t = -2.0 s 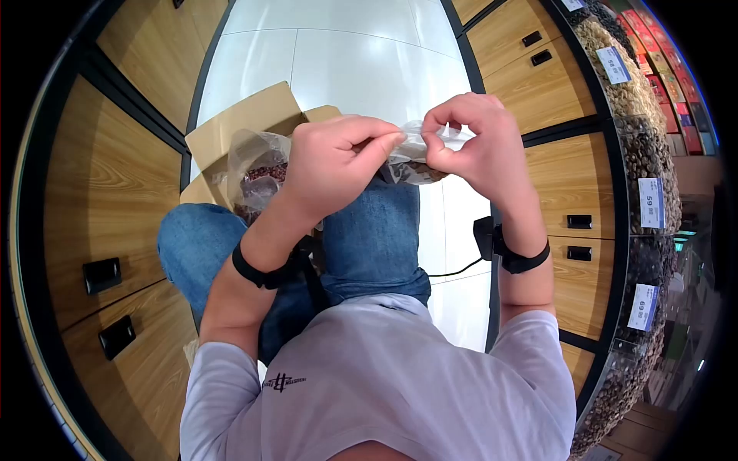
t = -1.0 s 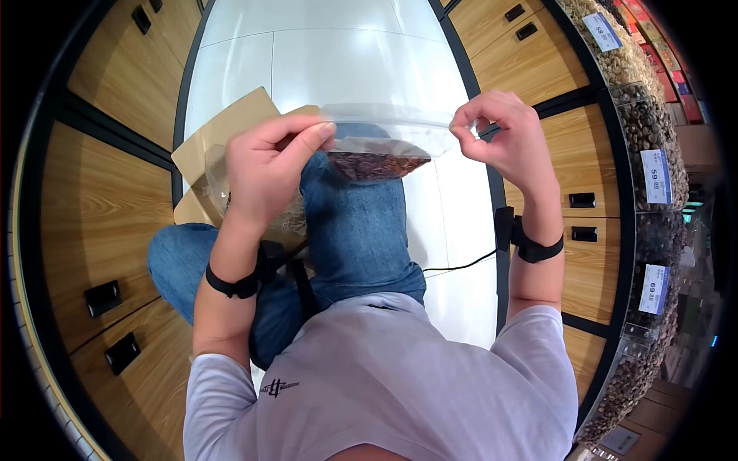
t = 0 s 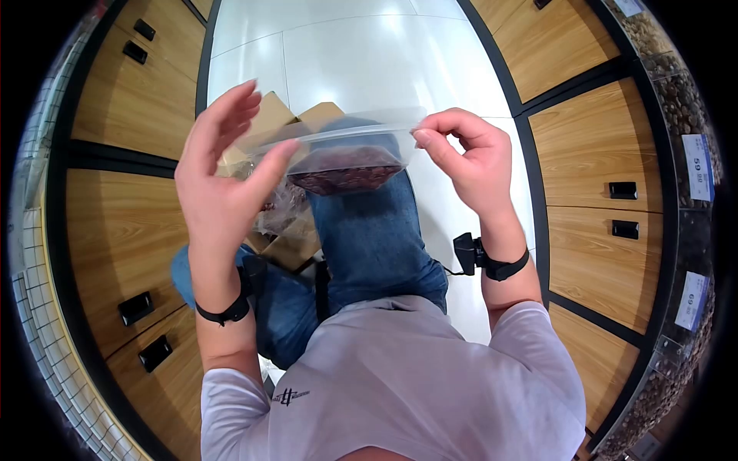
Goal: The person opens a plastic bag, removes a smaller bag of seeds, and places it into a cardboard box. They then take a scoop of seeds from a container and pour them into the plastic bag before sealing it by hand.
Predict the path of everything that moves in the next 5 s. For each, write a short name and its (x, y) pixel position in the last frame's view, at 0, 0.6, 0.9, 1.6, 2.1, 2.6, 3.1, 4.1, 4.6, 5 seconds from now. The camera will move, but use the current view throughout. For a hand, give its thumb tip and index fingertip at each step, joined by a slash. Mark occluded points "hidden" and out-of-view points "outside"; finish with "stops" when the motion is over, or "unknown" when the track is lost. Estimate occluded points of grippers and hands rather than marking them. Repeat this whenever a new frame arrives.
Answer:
clear zip bag of dark red seeds: (346, 159) (376, 162) (387, 167) (382, 165) (346, 165) (326, 167) (325, 166) (338, 170) (337, 170) (335, 177)
left hand: (290, 127)/(260, 86) (377, 133)/(372, 115) (389, 134)/(387, 123) (364, 140)/(361, 129) (256, 162)/(254, 156) (256, 166)/(253, 159) (260, 167)/(258, 162) (314, 193)/(315, 173) (311, 188)/(314, 174) (322, 194)/(323, 171)
right hand: (419, 134)/(418, 128) (405, 135)/(407, 128) (409, 133)/(414, 127) (407, 133)/(413, 127) (412, 130)/(417, 125) (400, 127)/(405, 117) (398, 127)/(403, 120) (362, 181)/(359, 159) (363, 168)/(365, 159) (345, 180)/(341, 165)

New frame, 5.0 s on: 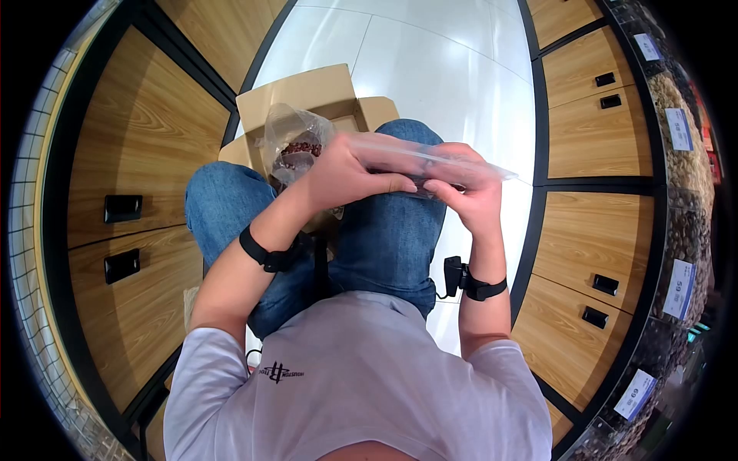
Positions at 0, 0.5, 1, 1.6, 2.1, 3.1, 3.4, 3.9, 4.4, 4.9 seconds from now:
clear zip bag of dark red seeds: (424, 173) (422, 168) (418, 171) (425, 179) (418, 188) (374, 153) (323, 83) (227, 99) (114, 136) (58, 156)
left hand: (410, 182)/(420, 163) (395, 169)/(398, 159) (383, 155)/(384, 149) (382, 151)/(385, 147) (396, 156)/(399, 147) (309, 113)/(316, 103) (288, 143)/(326, 135) (143, 152)/(201, 83) unknown
right hand: (428, 180)/(431, 165) (440, 174)/(440, 169) (467, 167)/(472, 162) (476, 178)/(481, 171) (436, 168)/(444, 164) (409, 134)/(429, 133) (388, 29)/(396, 67) (428, 61)/(394, 64) (218, 182)/(196, 119) (170, 189)/(142, 157)

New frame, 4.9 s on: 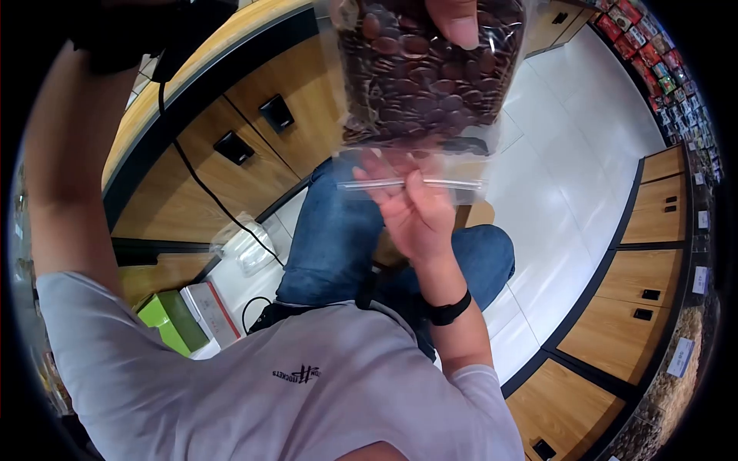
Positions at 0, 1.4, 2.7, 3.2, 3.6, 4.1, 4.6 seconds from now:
clear zip bag of dark red seeds: (421, 86) (363, 74) (469, 273) (299, 134) hidden hidden hidden
left hand: (517, 76)/(477, 37) (368, 2)/outside (437, 277)/(484, 230) (238, 68)/(239, 64) unknown
right hand: (414, 174)/(400, 130) (391, 176)/(375, 146) (481, 288)/(496, 297) (495, 216)/(472, 230) (478, 201)/(468, 218) (487, 204)/(479, 220) (457, 201)/(453, 207)

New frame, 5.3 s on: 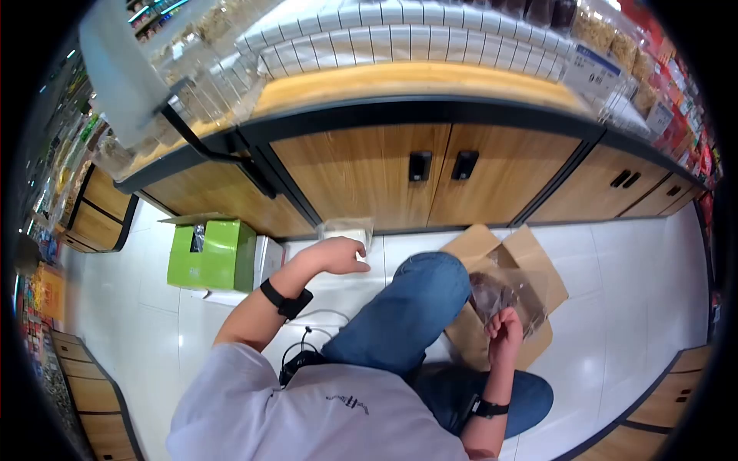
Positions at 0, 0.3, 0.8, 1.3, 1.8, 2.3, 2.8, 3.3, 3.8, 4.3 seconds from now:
empty clear zip bag: hidden hidden hidden (358, 247) (350, 240) (354, 221) (487, 207) (533, 303) (528, 280) (544, 267)
left hand: (367, 267)/(360, 253) (356, 271)/(352, 262) (348, 230)/(349, 229) (350, 239)/(350, 236) (342, 233)/(338, 236) (351, 207)/(344, 207) (486, 178)/(469, 180) (540, 300)/(525, 283) (528, 278)/(514, 263) (542, 263)/(541, 263)
right hand: (510, 312)/(503, 317) (503, 304)/(503, 306) (490, 291)/(487, 290) (488, 303)/(486, 295) (495, 304)/(494, 300) (543, 320)/(540, 316) (564, 324)/(562, 319) (549, 285)/(537, 287) (538, 273)/(529, 272) (515, 280)/(526, 269)

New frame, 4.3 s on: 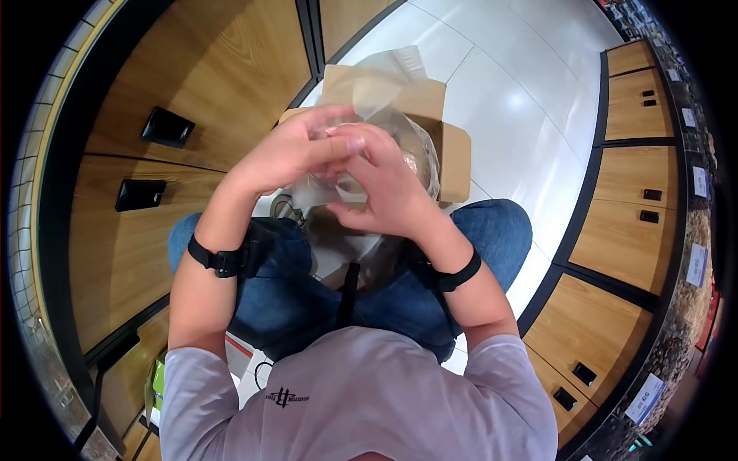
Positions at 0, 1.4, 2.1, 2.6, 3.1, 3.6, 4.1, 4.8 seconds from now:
empty clear zip bag: (363, 127) (350, 142) (325, 195) (339, 205) (329, 212) (340, 175) (344, 154) (360, 162)
left hand: (353, 131)/(360, 116) (321, 121)/(305, 143) (308, 153)/(314, 173) (322, 177)/(325, 192) (328, 179)/(327, 197) (309, 179)/(291, 189) (320, 167)/(299, 134) (292, 146)/(296, 145)
right hand: (340, 189)/(336, 164) (373, 144)/(368, 149) (319, 167)/(315, 188) (337, 184)/(342, 184) (331, 190)/(330, 195) (366, 162)/(376, 156) (371, 167)/(351, 151) (422, 184)/(423, 128)

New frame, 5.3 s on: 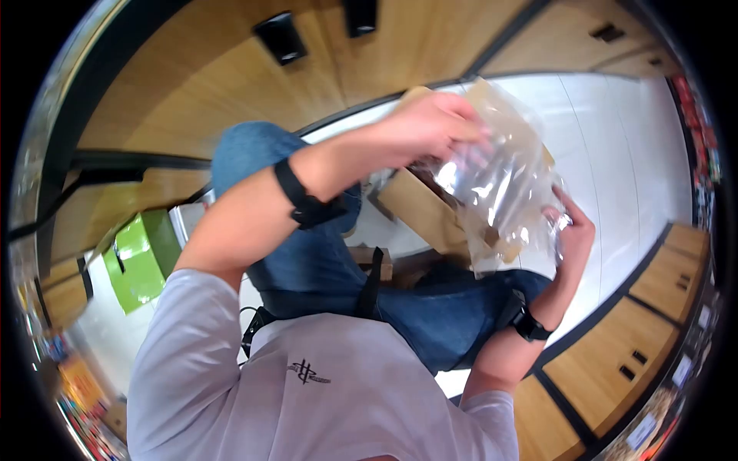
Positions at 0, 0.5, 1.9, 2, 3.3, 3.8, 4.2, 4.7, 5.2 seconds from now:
empty clear zip bag: (505, 184) (521, 168) (532, 185) (527, 180) (505, 223) (520, 204) (512, 210) (477, 235) (442, 244)
left hand: (490, 129)/(485, 130) (499, 128)/(506, 132) (484, 107)/(501, 114) (483, 110)/(502, 114) (487, 255)/(572, 169) (498, 241)/(573, 157) (494, 242)/(570, 172) (485, 252)/(548, 183) (494, 257)/(515, 219)
right hand: (541, 206)/(555, 188) (515, 184)/(505, 179) (592, 220)/(578, 205) (585, 218)/(573, 205) (513, 190)/(516, 196) (534, 187)/(531, 202) (523, 200)/(536, 205) (492, 225)/(494, 213) (500, 240)/(480, 232)

